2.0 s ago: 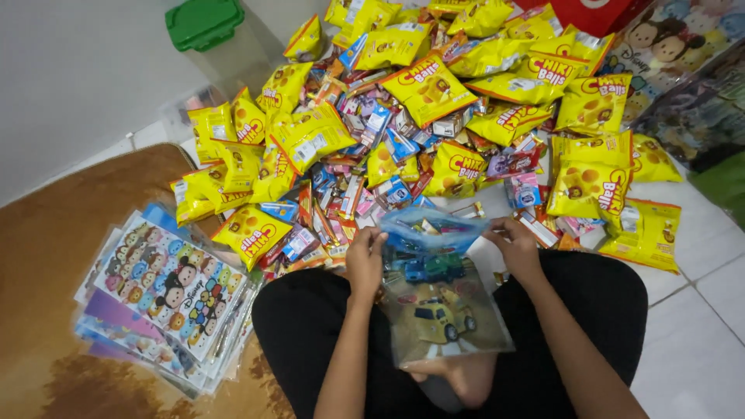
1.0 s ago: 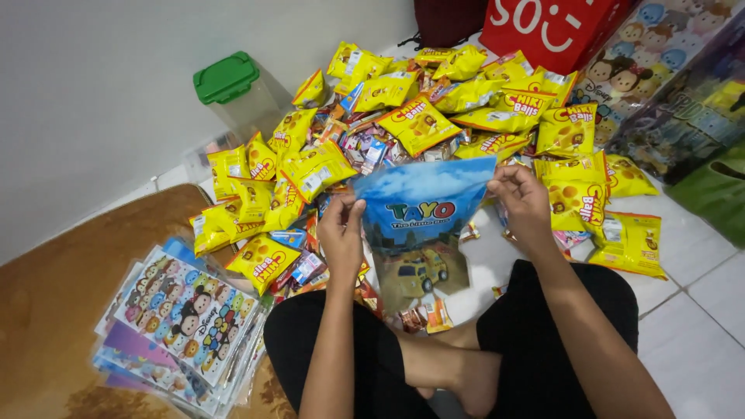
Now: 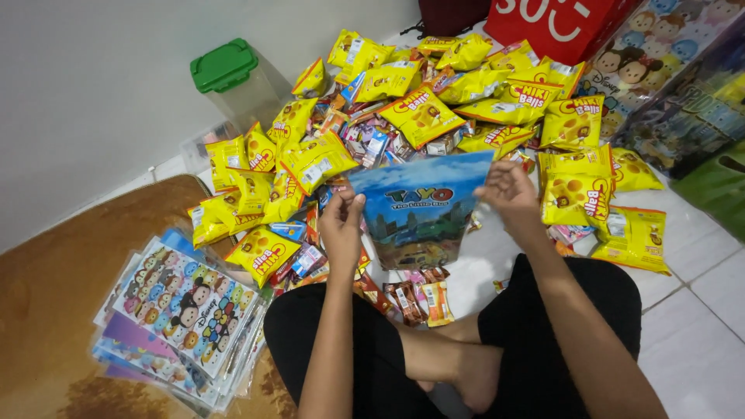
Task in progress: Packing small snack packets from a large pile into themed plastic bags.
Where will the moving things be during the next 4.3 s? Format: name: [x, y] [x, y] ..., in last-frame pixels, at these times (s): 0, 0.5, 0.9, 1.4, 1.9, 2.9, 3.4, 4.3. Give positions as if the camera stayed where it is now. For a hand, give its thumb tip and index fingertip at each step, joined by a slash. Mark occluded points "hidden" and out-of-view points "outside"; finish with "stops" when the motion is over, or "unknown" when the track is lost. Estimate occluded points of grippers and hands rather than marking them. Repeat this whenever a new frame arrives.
blue Tayo plastic bag: [419, 215] [412, 191] [414, 187] [442, 191] [409, 176] [386, 197] [394, 182] [358, 181]
left hand: [360, 195]/[362, 198] [410, 260]/[387, 238] [402, 256]/[395, 241] [410, 272]/[399, 245] [402, 255]/[391, 238] [396, 255]/[391, 241] [401, 265]/[392, 247] [393, 259]/[382, 235]
right hand: [476, 194]/[488, 174] [430, 256]/[439, 244] [439, 253]/[440, 236] [442, 274]/[444, 266] [448, 283]/[442, 259] [441, 245]/[440, 235] [460, 250]/[460, 258] [436, 228]/[441, 226]

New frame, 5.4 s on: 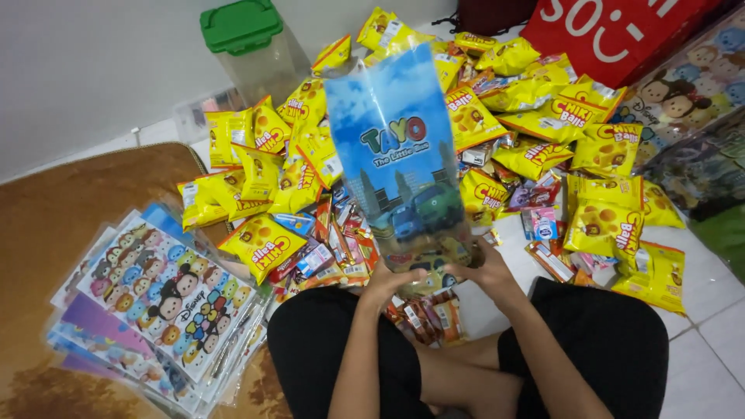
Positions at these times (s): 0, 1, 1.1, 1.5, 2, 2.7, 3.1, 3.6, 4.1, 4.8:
blue Tayo plastic bag: [402, 172] [410, 169] [411, 169] [455, 185] [436, 201] [407, 202] [481, 180] [557, 175] [509, 206] [503, 289]
bunch of small brown and orange snack packets: [426, 318] [426, 318] [426, 318] [426, 318] [426, 318] [426, 318] [426, 318] [426, 285] [406, 259] [406, 259]
left hand: [414, 281]/[395, 250] [413, 271]/[395, 245] [419, 272]/[400, 243] [421, 275]/[400, 243] [441, 281]/[421, 251] [408, 249]/[399, 237] [423, 258]/[408, 231] [420, 293]/[424, 277] [417, 312]/[412, 304] [435, 304]/[441, 270]
right hand: [437, 266]/[455, 240] [477, 247]/[470, 256] [469, 253]/[456, 247] [450, 285]/[447, 260] [461, 289]/[471, 256] [458, 285]/[466, 253] [484, 271]/[494, 249] [533, 261]/[551, 234] [501, 287]/[504, 256] [515, 281]/[501, 256]

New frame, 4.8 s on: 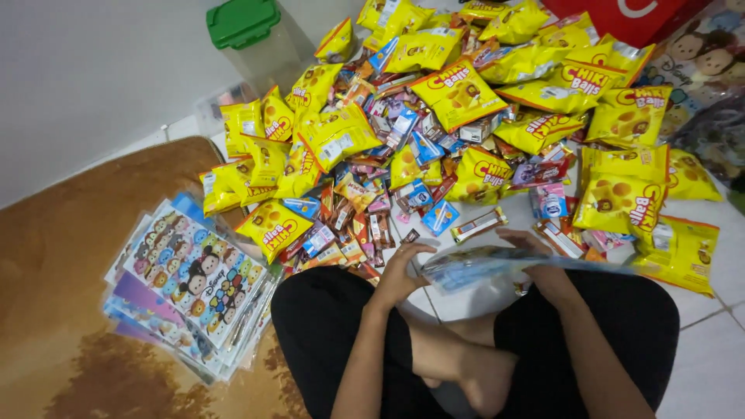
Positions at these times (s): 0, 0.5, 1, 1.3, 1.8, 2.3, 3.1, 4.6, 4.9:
blue Tayo plastic bag: [501, 268] [455, 237] [453, 249] [456, 254] [463, 253] [482, 259] [474, 256] hidden hidden
left hand: [432, 282]/[437, 249] [387, 242]/[389, 228] [401, 231]/[383, 213] [393, 240]/[418, 235] [434, 282]/[418, 262] [458, 279]/[449, 239] [479, 283]/[459, 234] [271, 217]/[258, 240] [274, 222]/[255, 234]
right hand: [512, 259]/[501, 235] [528, 234]/[537, 217] [515, 233]/[512, 228] [524, 237]/[491, 239] [502, 218]/[508, 232] [514, 246]/[492, 238] [503, 245]/[491, 186] unknown

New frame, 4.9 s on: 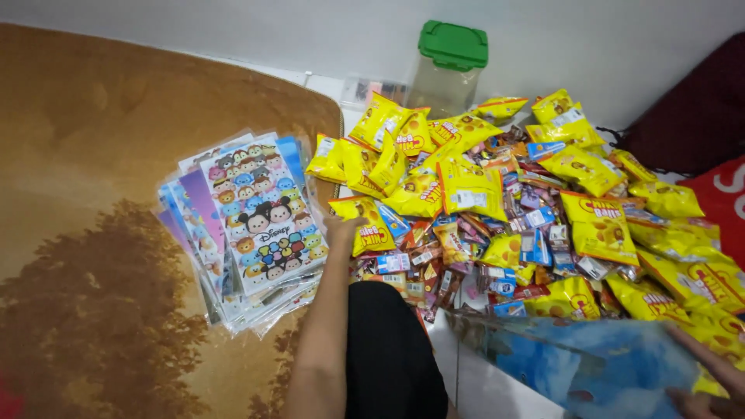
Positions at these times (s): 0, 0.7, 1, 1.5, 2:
blue Tayo plastic bag: hidden [580, 348] [578, 371] [628, 388] [575, 345]
yellow Chiki Balls packet: [363, 225] [542, 232] outside [676, 392] hidden
left hand: [366, 220]/[337, 217] [501, 229]/[488, 193] [682, 376]/[664, 333] [623, 372]/[634, 335] [579, 302]/[576, 301]

